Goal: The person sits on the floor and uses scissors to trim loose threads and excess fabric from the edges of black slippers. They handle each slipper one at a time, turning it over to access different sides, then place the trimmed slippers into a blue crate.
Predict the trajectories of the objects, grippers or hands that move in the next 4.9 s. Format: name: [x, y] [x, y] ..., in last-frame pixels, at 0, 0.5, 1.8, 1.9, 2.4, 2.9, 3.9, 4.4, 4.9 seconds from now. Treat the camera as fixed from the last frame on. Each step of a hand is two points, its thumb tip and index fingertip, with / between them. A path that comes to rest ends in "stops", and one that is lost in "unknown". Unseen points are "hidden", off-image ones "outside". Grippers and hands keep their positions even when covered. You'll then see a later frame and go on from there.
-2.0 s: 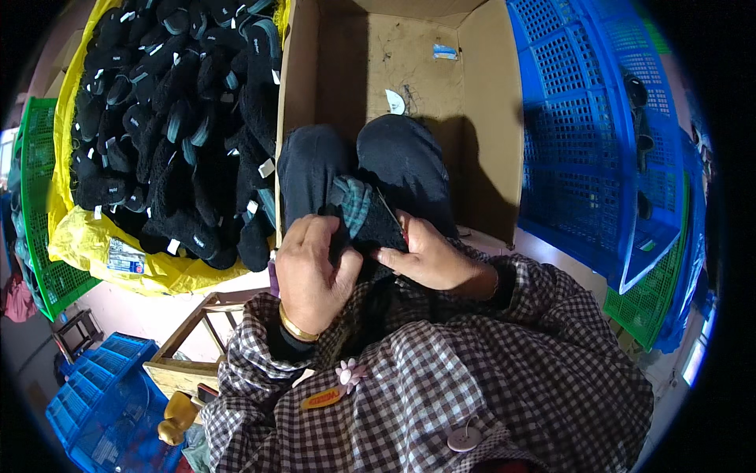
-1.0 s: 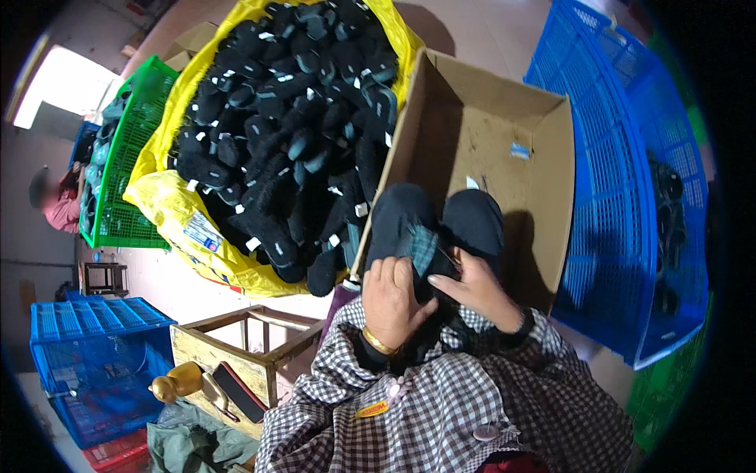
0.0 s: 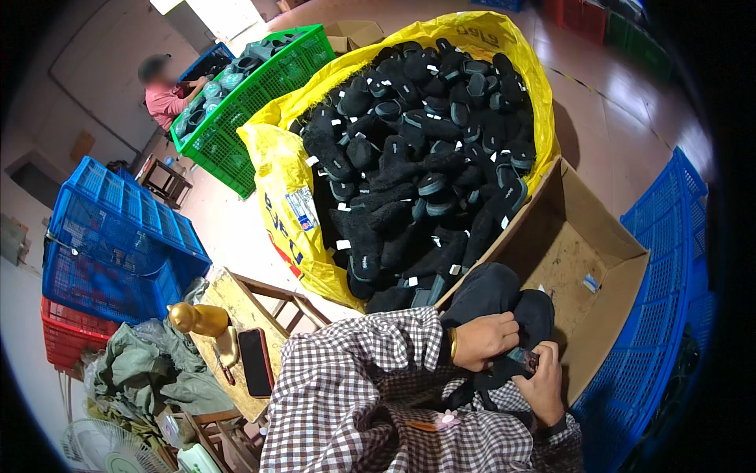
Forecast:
green plaid slipper with black fleece lining: [510, 364] [515, 345] [514, 358] [513, 359] [501, 356] [502, 361] [499, 360] [519, 347] [518, 351]
red-handled thread snips: [532, 359] [539, 338] [541, 341] [542, 345] [544, 338] [546, 342] [553, 342] [586, 348] [586, 353]
left hand: [485, 365]/[509, 345] [498, 339]/[517, 317] [508, 353]/[522, 349] [493, 353]/[507, 347] [487, 376]/[510, 366] [515, 378]/[538, 368] [451, 387]/[470, 387] [479, 348]/[484, 308] [470, 330]/[481, 310]
right hand: [516, 378]/[537, 352] [526, 337]/[545, 328] [523, 340]/[530, 344] [528, 340]/[529, 353] [546, 343]/[532, 349] [544, 342]/[532, 350] [544, 340]/[534, 351] [590, 346]/[568, 341] [576, 357]/[568, 355]

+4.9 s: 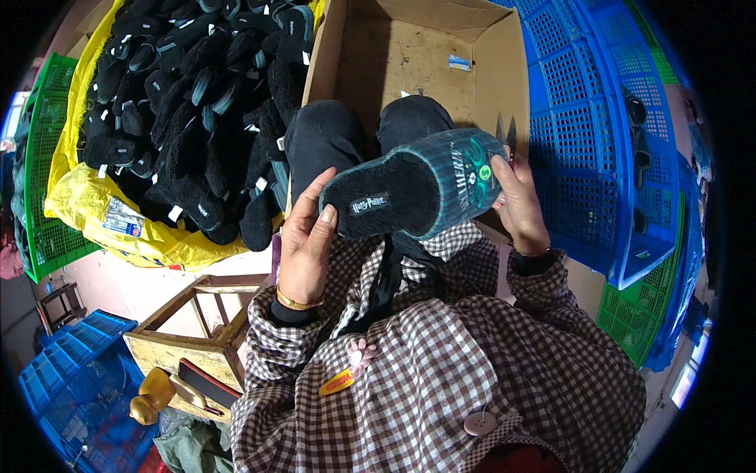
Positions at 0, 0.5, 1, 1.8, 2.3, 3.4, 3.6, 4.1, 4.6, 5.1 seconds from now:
green plaid slipper with black fleece lining: hidden hidden hidden hidden hidden [201, 140] [181, 142] [229, 188] [384, 227] [400, 234]
red-handled thread snips: [507, 142] [533, 105] [403, 74] [425, 69] [443, 59] [456, 101] [456, 104] [428, 112] [443, 176] [453, 193]
left hand: [332, 208]/[331, 172] [275, 289]/[270, 271] [230, 363]/[210, 380] [230, 350]/[198, 372] [285, 252]/[257, 240] [204, 164]/[182, 153] [187, 161]/[169, 159] [186, 132]/[206, 123] [370, 202]/[374, 183] [397, 235]/[390, 218]
right hand: [496, 153]/[484, 153] [522, 106]/[504, 100] [390, 87]/[390, 89] [409, 82]/[406, 86] [428, 65]/[416, 74] [445, 107]/[431, 126] [443, 110]/[429, 128] [409, 118]/[388, 130] [416, 208]/[413, 175] [427, 228]/[423, 198]

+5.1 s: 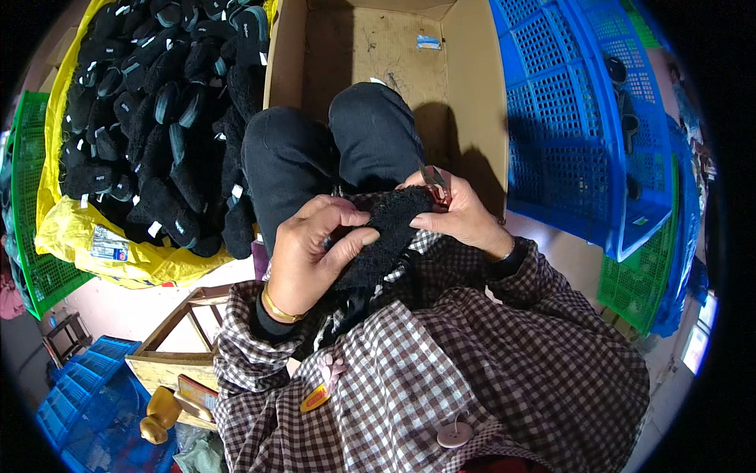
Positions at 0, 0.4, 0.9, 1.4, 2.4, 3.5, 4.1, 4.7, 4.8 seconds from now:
green plaid slipper with black fleece lining: [378, 236] [386, 227] [383, 230] [377, 228] [388, 130] [402, 152] [418, 150] [367, 179] [359, 181]
red-handled thread snips: [433, 184] [436, 170] [399, 191] [406, 177] [462, 120] [492, 124] [472, 148] [398, 175] [389, 177]
left hand: [372, 240]/[363, 222] [365, 194]/[359, 194] [368, 194]/[363, 191] [333, 146]/[322, 116] [325, 186]/[338, 189] [337, 159]/[335, 147] [400, 143]/[398, 140] [358, 161]/[347, 168] [348, 167]/[332, 171]
right hand: [408, 225]/[401, 192] [431, 182]/[439, 175] [403, 196]/[432, 187] [393, 215]/[407, 187] [463, 126]/[449, 129] [462, 146]/[454, 141] [436, 173]/[467, 141] [369, 200]/[390, 171] [358, 203]/[376, 172]

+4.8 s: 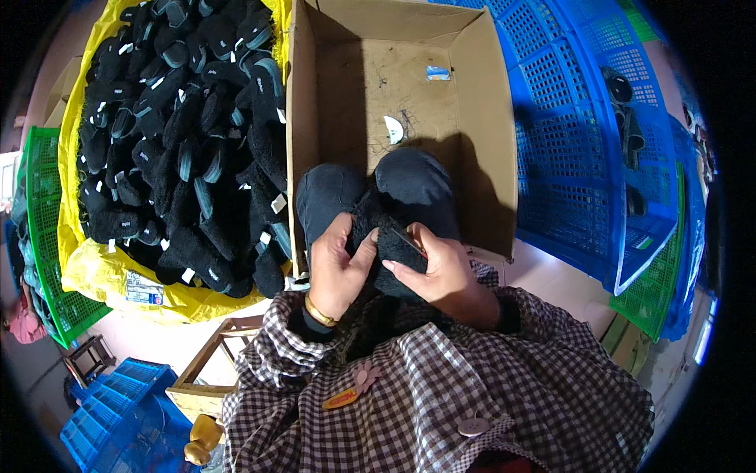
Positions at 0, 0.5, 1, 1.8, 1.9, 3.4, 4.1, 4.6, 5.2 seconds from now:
green plaid slipper with black fleece lining: [385, 246] [365, 231] [365, 248] [382, 226] [381, 225] [345, 242] stops
red-handled thread snips: [411, 241] [373, 208] [391, 214] hidden hidden hidden hidden hidden [374, 231]
left hand: [375, 234]/[361, 238] [369, 261]/[355, 245] [358, 298]/[349, 258] [378, 273]/[364, 249] [377, 273]/[364, 249] [382, 286]/[359, 273] [350, 270]/[331, 263] [364, 281]/[324, 255] [370, 278]/[345, 271]
right hand: [386, 266]/[400, 236] [362, 249]/[351, 231] [365, 246]/[363, 225] [404, 248]/[386, 217] [404, 252]/[386, 222] [380, 260]/[371, 236] [350, 255]/[345, 245] [383, 262]/[378, 235] [367, 264]/[360, 231]

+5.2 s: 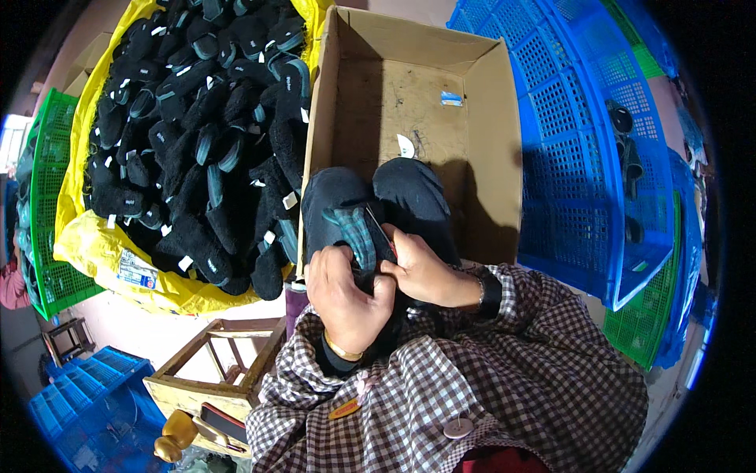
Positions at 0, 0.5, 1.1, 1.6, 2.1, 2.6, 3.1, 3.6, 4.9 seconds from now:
green plaid slipper with black fleece lining: [358, 239] [363, 240] [416, 270] [409, 259] [402, 248] [395, 236] [403, 252] [418, 235] [407, 210]
red-handled thread snips: [382, 231] [383, 231] hidden hidden hidden hidden [417, 218] [437, 196] [437, 196]
left hand: [376, 271]/[354, 260] [380, 282]/[338, 249] [375, 306]/[397, 267] [363, 297]/[381, 264] [360, 285]/[376, 267] [383, 254]/[368, 245] [381, 270]/[375, 226] [394, 239]/[398, 209] [377, 187]/[383, 157]
right hand: [371, 262]/[368, 230] [372, 264]/[377, 239] [410, 318]/[406, 256] [398, 309]/[393, 253] [403, 297]/[403, 259] [392, 246]/[400, 222] [405, 244]/[415, 211] [425, 221]/[439, 189] [410, 206]/[434, 186]

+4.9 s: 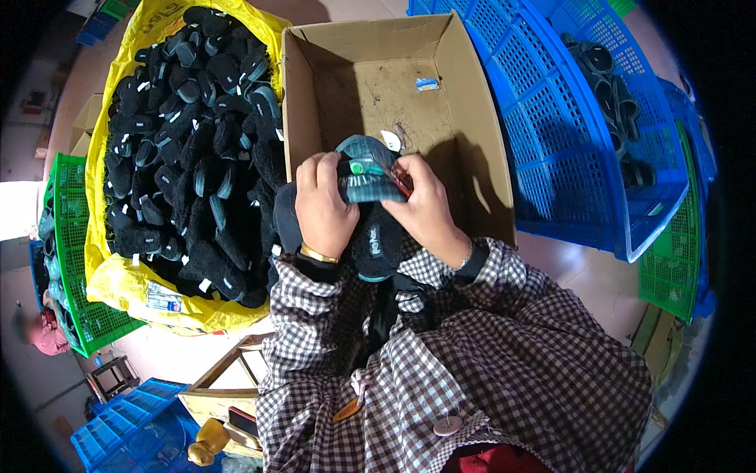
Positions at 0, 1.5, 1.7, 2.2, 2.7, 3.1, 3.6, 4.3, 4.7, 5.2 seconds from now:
green plaid slipper with black fleece lining: [372, 201] [390, 223] [393, 236] [391, 251] [393, 238] [391, 243] [389, 225] [395, 225] [395, 225] [395, 219]
red-handled thread snips: [399, 182] [414, 167] [409, 170] [420, 196] [417, 177] [448, 167] [465, 157] [468, 162] [458, 164] [471, 165]
left hand: [341, 185]/[337, 157] [414, 238]/[429, 205] [417, 245]/[432, 211] [414, 255]/[424, 223] [412, 249]/[424, 219] [343, 319]/[352, 298] [352, 277]/[331, 257] [315, 271]/[315, 267] [287, 248]/[291, 243] [345, 230]/[328, 203]
right hand: [376, 196]/[393, 173] [421, 176]/[405, 192] [413, 179]/[406, 199] [407, 199]/[410, 207] [409, 188]/[411, 197] [433, 179]/[431, 191] [454, 163]/[441, 175] [458, 166]/[446, 181] [450, 177]/[444, 189] [464, 179]/[450, 183]

